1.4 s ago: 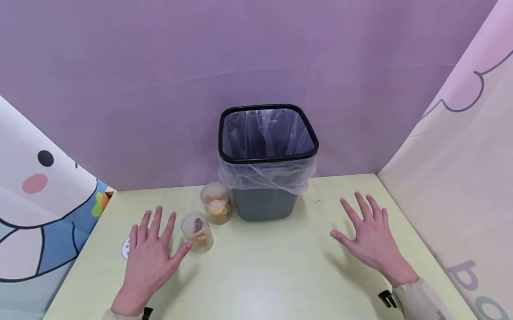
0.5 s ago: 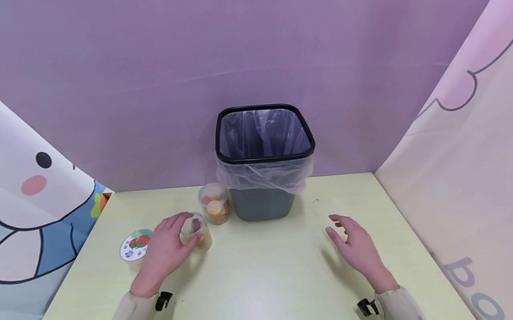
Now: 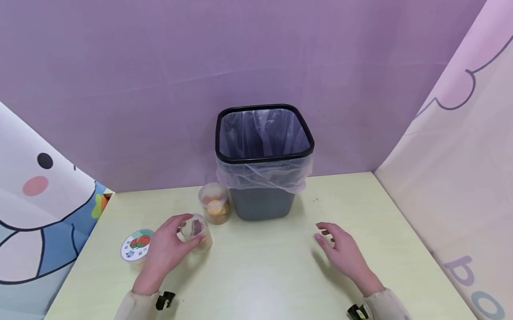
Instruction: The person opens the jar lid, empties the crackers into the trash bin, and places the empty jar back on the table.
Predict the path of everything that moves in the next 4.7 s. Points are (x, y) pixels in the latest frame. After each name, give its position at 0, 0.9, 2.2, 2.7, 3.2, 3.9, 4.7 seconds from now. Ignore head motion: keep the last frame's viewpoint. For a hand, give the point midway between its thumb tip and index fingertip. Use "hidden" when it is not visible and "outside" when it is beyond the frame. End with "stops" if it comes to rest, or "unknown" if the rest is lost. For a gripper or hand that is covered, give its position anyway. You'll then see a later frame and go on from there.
small clear plastic jar: (199, 235) (220, 246) (259, 256) (265, 260) stops
translucent round jar lid: (192, 226) (213, 235) (258, 244) (266, 249) stops
left hand: (195, 227) (216, 233) (261, 247) (268, 252) (268, 251) (268, 250) (265, 247)
right hand: (315, 230) (298, 237) (264, 251) (261, 257) stops

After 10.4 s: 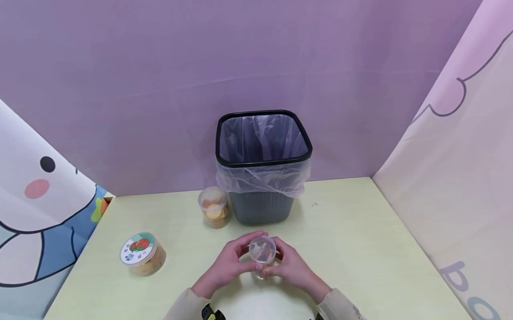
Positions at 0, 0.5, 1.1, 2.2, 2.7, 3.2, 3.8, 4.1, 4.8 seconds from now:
translucent round jar lid: (262, 250) (262, 250) (260, 247) (253, 241) (240, 237) (230, 235) (231, 235) (231, 243) (232, 247)
left hand: (262, 249) (263, 249) (264, 248) (255, 241) (241, 237) (232, 235) (231, 234) (231, 238) (232, 245)

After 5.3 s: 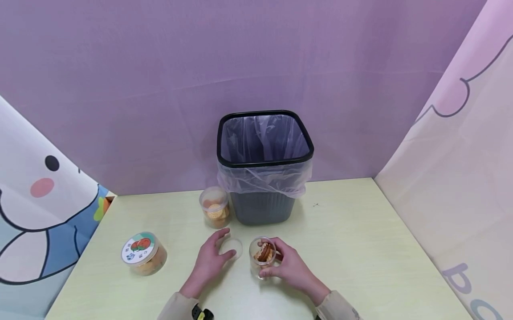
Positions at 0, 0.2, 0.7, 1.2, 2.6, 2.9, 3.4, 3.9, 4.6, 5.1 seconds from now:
small clear plastic jar: (262, 257) (262, 257) (262, 257) (262, 257) (262, 257) (263, 256) (283, 232) (321, 198) (337, 155) (333, 132)
left hand: (230, 241) (228, 237) (222, 223) (220, 189) (225, 147) stops
right hand: (258, 258) (258, 257) (258, 258) (259, 258) (258, 258) (258, 256) (278, 231) (316, 193) (331, 151) (326, 134)

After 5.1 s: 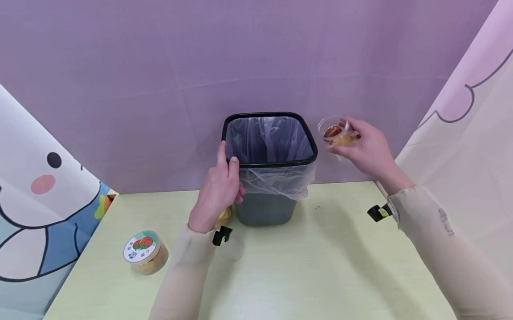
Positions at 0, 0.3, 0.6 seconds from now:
small clear plastic jar: (338, 134) (330, 130) (320, 128)
right hand: (331, 137) (325, 130) (320, 127)

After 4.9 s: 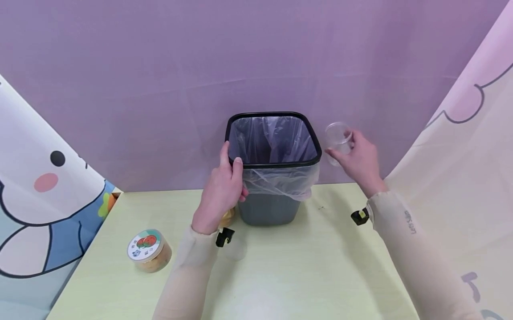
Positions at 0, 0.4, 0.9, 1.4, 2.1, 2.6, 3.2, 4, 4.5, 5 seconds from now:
small clear plastic jar: (338, 143) (336, 165) (336, 186) (336, 195) stops
left hand: (232, 148) (233, 149) (233, 149) (232, 149) (232, 148) (232, 148) (233, 149) (222, 168) (216, 188) (215, 198)
right hand: (335, 144) (333, 166) (334, 184) (335, 193) (334, 192) (342, 193) (347, 209) (328, 224) (320, 230) (309, 239)

